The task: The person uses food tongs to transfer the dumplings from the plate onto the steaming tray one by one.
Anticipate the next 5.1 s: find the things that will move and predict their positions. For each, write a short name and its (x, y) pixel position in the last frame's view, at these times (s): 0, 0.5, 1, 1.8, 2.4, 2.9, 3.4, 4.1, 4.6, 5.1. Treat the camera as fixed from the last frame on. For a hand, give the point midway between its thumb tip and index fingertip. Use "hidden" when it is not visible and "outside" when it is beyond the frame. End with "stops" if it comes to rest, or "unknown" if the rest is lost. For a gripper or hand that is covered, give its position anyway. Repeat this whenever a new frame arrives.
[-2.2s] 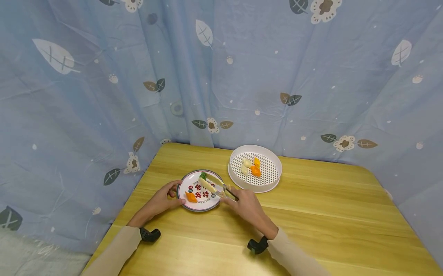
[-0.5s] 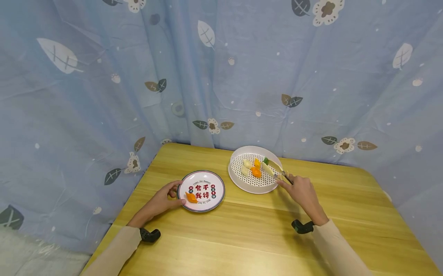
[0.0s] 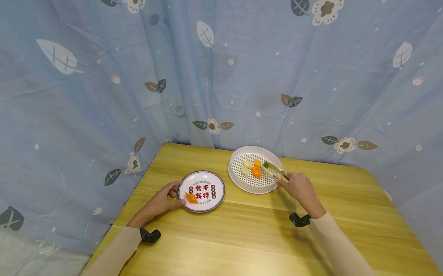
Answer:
food tongs with cream tips: (278, 174) (276, 174) (274, 170) (246, 184) (227, 197) (218, 200) (216, 204) (212, 205) (214, 203) (230, 188)
orange dumpling: (191, 198) (191, 198) (191, 198) (191, 198) (191, 198) (191, 198) (191, 198) (191, 195) (194, 192) (211, 176)
right hand: (281, 185) (280, 184) (275, 180) (249, 192) (231, 207) (221, 207) (220, 209) (217, 213) (218, 210) (234, 199)

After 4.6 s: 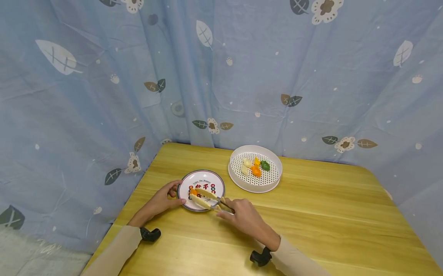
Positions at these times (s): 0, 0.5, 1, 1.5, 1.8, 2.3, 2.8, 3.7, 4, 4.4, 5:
food tongs with cream tips: (214, 202) (230, 187) (249, 172) (249, 168) (255, 161) (261, 160) (260, 160) (260, 159) (260, 162) (255, 167) (243, 185)
orange dumpling: (194, 192) (210, 175) (233, 159) (236, 156) (242, 151) (250, 149) (250, 151) hidden hidden hidden (249, 156)
right hand: (217, 209) (234, 199) (251, 181) (252, 176) (257, 169) (264, 167) (265, 170) (266, 170) (264, 169) (259, 177) (247, 193)

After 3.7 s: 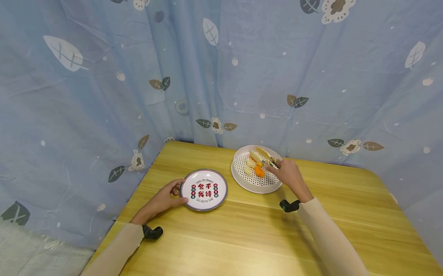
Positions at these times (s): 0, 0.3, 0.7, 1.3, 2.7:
food tongs with cream tips: (264, 159) (264, 163) (259, 168) (247, 186) (232, 206)
right hand: (270, 171) (268, 170) (263, 178) (251, 194) (238, 212)

